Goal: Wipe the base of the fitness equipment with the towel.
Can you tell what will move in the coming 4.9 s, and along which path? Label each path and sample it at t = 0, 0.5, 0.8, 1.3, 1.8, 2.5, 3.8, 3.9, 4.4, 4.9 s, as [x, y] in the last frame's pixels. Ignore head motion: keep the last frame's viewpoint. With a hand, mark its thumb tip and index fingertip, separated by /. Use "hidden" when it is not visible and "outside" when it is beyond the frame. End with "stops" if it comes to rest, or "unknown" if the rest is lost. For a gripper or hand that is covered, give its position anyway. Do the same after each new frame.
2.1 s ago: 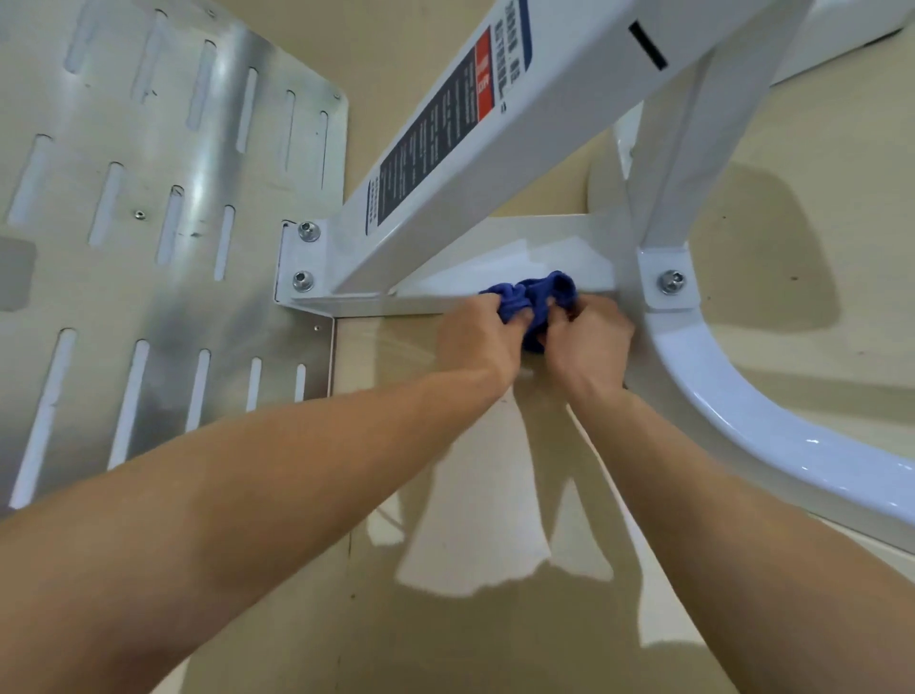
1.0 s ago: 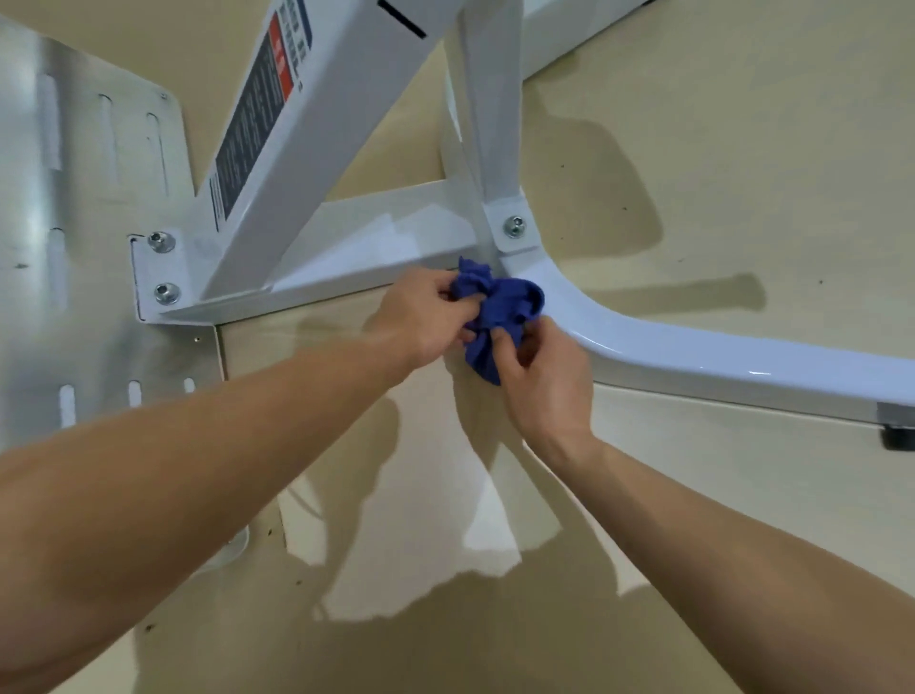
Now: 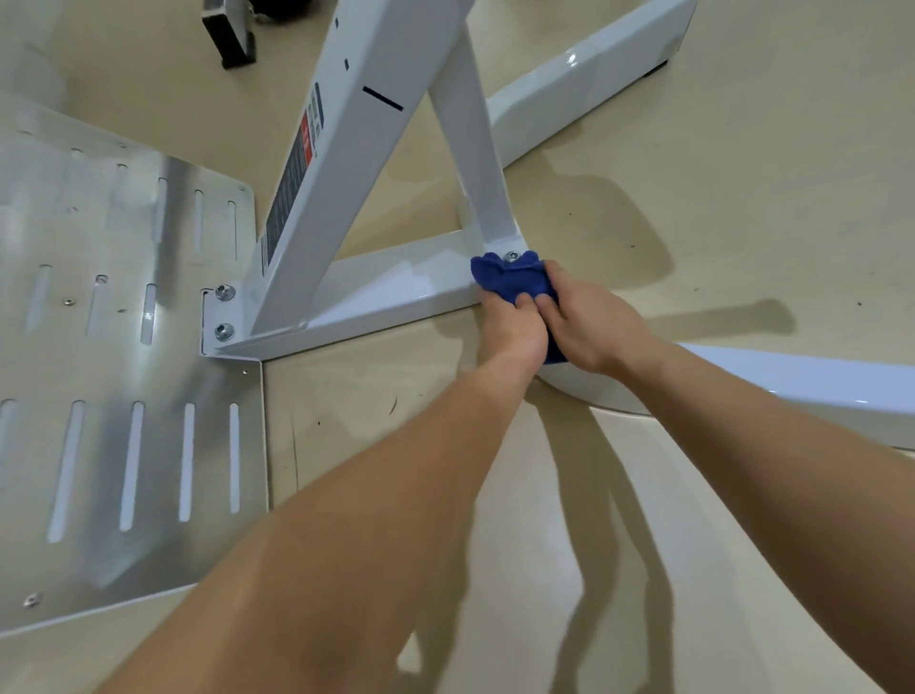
blue towel: [516, 285] [547, 326] [519, 293] [606, 345] [559, 344] [675, 381] [747, 387] [780, 388] outside outside
left hand: [520, 296]/[503, 285] [541, 335]/[513, 332] [505, 296]/[505, 287] [583, 368]/[548, 320] [544, 360]/[549, 294] [646, 405]/[662, 330] [743, 383]/[743, 336] [778, 385]/[771, 335] outside outside
right hand: [540, 294]/[541, 269] [580, 340]/[580, 294] [532, 305]/[550, 271] [639, 392]/[670, 337] [561, 363]/[585, 294] [666, 395]/[709, 314] [749, 414]/[785, 359] [788, 413]/[818, 357] outside outside

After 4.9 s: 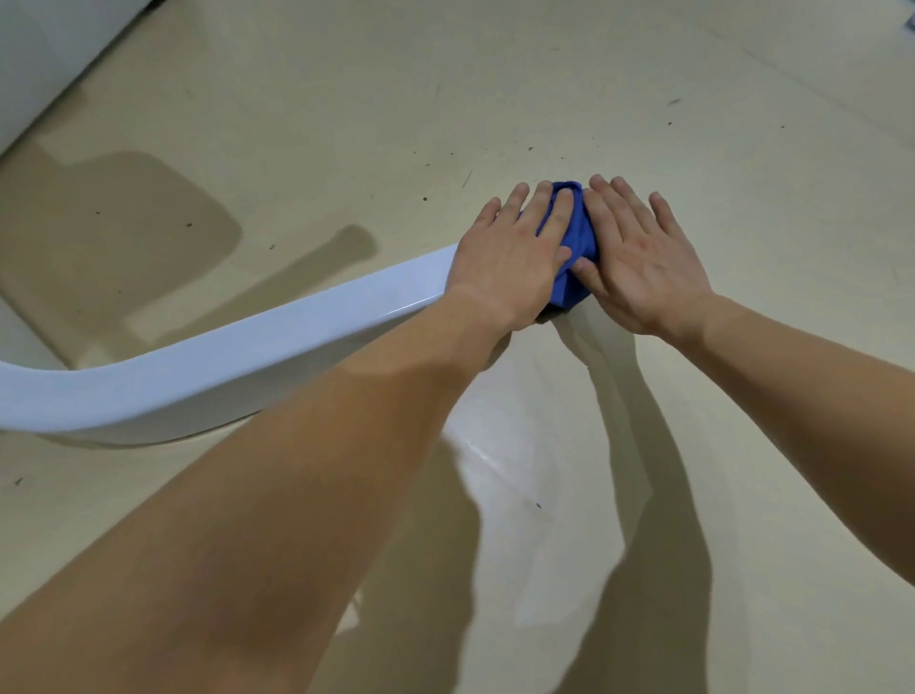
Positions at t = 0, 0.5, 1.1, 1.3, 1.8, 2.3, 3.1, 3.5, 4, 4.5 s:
blue towel: [572, 245] [388, 309] [527, 252] [559, 245] [411, 304] [517, 271] [440, 304] [322, 339] [172, 378] [236, 357]
left hand: [559, 248]/[557, 193] [359, 336]/[359, 266] [479, 271]/[501, 228] [516, 236]/[551, 204] [361, 330]/[396, 282] [465, 275]/[506, 240] [375, 326]/[423, 280] [241, 369]/[280, 317] [112, 383]/[120, 375] [189, 350]/[202, 330]
right hand: [577, 254]/[596, 189] [434, 309]/[417, 252] [505, 271]/[569, 260] [569, 260]/[618, 248] [413, 330]/[475, 313] [438, 338]/[495, 303] [337, 370]/[420, 344] [262, 438]/[329, 361] [182, 358]/[222, 335] [224, 331]/[272, 322]

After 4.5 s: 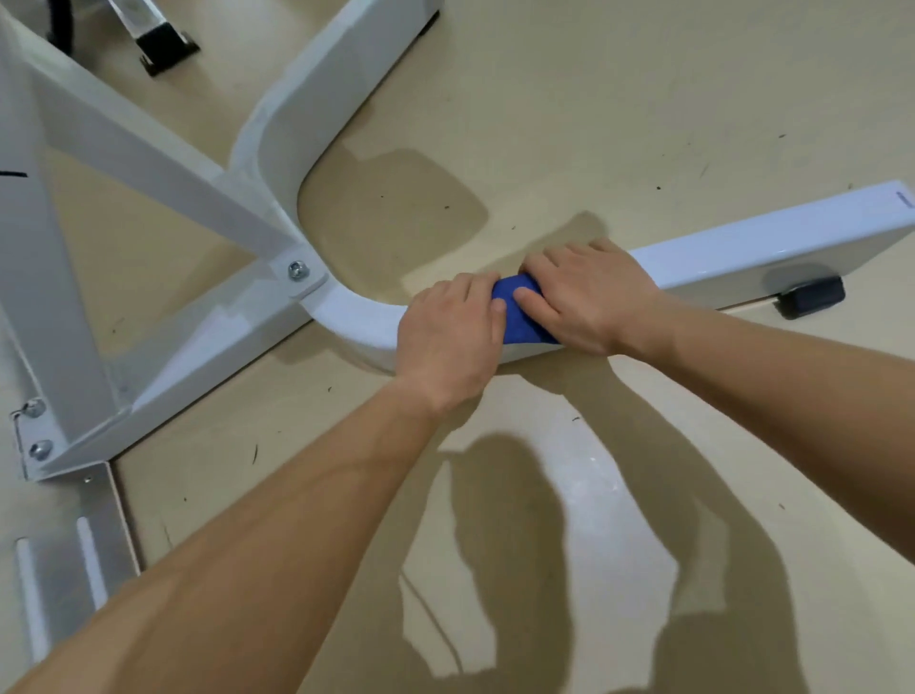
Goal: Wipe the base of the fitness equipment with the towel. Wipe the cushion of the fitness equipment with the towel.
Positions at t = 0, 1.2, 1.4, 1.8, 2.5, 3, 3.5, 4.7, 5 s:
blue towel: [516, 309] [730, 257] [825, 228] [683, 258] [339, 343] hidden hidden hidden hidden
left hand: [491, 297]/[485, 286] [701, 249]/[685, 225] [801, 219]/[785, 198] [666, 274]/[668, 225] [298, 364]/[293, 356] unknown
right hand: [520, 284]/[544, 284] [740, 244]/[734, 225] [843, 210]/[838, 197] [692, 279]/[694, 229] [382, 322]/[387, 318] unknown

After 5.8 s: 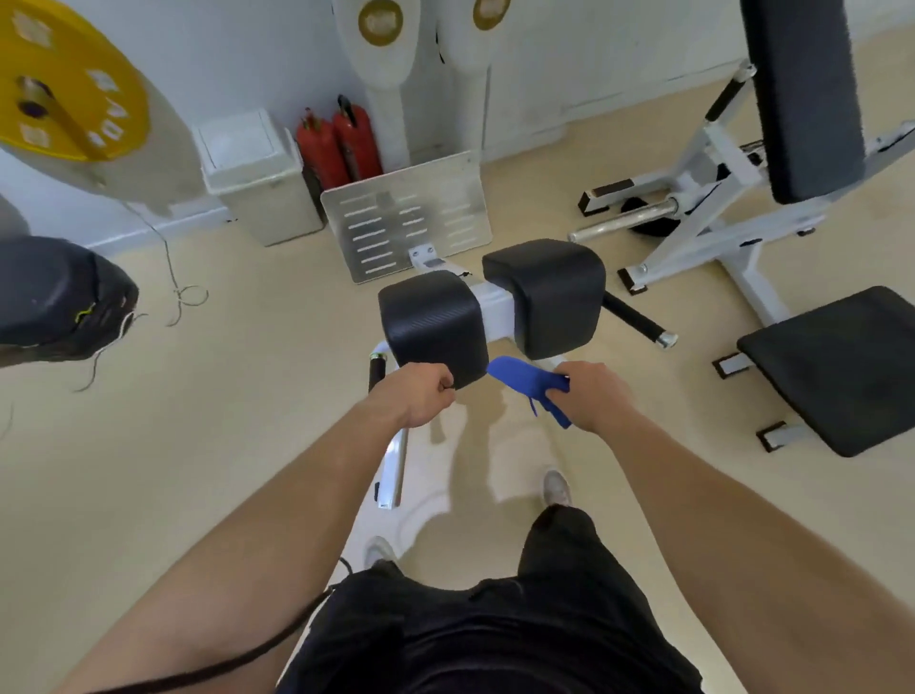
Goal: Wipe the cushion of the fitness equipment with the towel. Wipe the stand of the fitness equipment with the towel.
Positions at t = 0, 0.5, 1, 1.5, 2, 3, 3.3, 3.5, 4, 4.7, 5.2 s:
blue towel: [532, 384] [533, 358] [520, 349] [491, 374] [513, 334] [498, 313] [499, 329] [497, 314] [496, 312] [570, 392] [765, 460]
left hand: [452, 389]/[450, 386] [514, 359]/[501, 338] [499, 352]/[502, 347] [475, 382]/[492, 368] [455, 339]/[464, 334] [444, 302]/[457, 301] [438, 302]/[451, 303] [436, 298]/[449, 298] [434, 319]/[445, 318] [500, 382]/[503, 376] [707, 436]/[689, 418]
right hand: [558, 388]/[557, 390] [545, 357]/[547, 355] [516, 342]/[521, 338] [494, 367]/[496, 356] [519, 337]/[523, 324] [493, 330]/[493, 312] [496, 345]/[497, 329] [496, 326]/[497, 316] [495, 324]/[494, 317] [579, 389]/[569, 381] [780, 450]/[753, 437]

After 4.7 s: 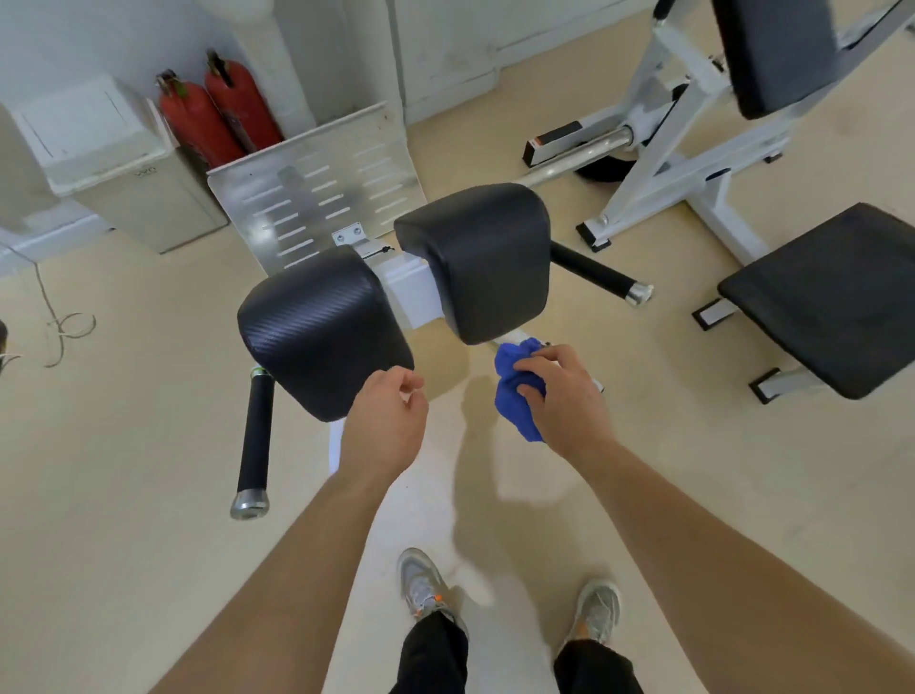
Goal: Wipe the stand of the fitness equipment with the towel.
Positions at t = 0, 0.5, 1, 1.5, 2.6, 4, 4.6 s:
blue towel: [519, 386] [823, 462] outside outside [680, 340] [583, 385] [582, 385]
left hand: [413, 388]/[420, 377] [728, 438]/[695, 410] [870, 315]/[826, 301] [882, 164]/[866, 169] [690, 348]/[677, 357] [572, 381]/[574, 380] [568, 378]/[572, 380]
right hand: [531, 381]/[517, 371] [846, 443]/[799, 426] outside outside [700, 334]/[706, 327] [579, 371]/[564, 368] [576, 372]/[564, 371]

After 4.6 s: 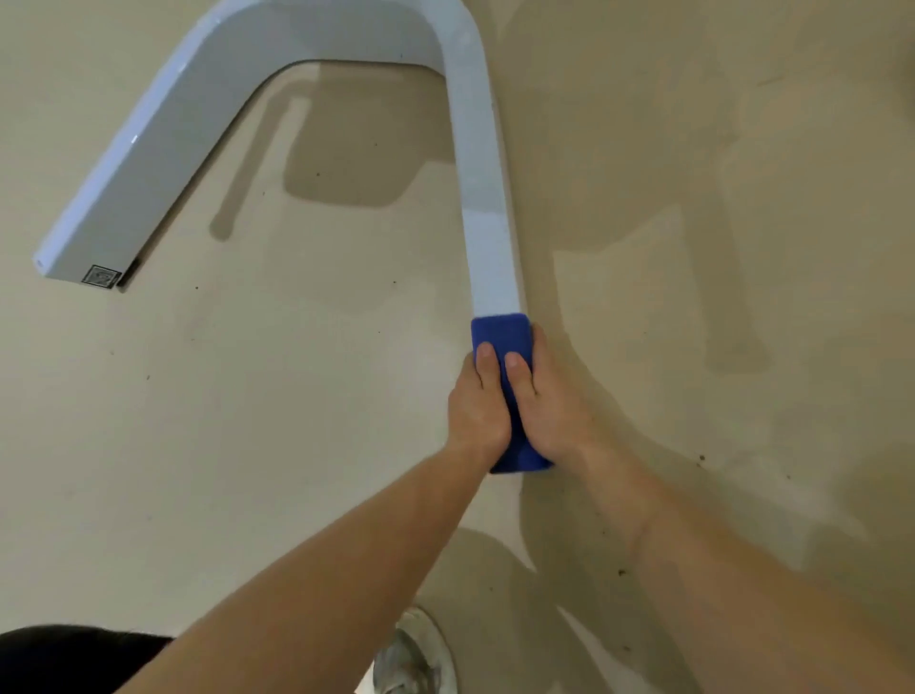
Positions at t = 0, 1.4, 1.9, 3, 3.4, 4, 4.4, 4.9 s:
blue towel: [506, 386] [482, 232] [466, 104] [476, 156] [470, 96] [465, 79] [464, 67] [433, 35]
left hand: [482, 344]/[509, 361] [462, 176]/[484, 215] [445, 42]/[466, 86] [454, 96]/[468, 131] [446, 36]/[467, 70] [436, 15]/[459, 48] [430, 10]/[456, 45] outside/[409, 23]
right hand: [509, 348]/[510, 331] [493, 178]/[485, 199] [475, 46]/[475, 83] [484, 103]/[483, 131] [467, 37]/[461, 58] [459, 20]/[451, 47] [447, 6]/[443, 35] outside/[414, 11]

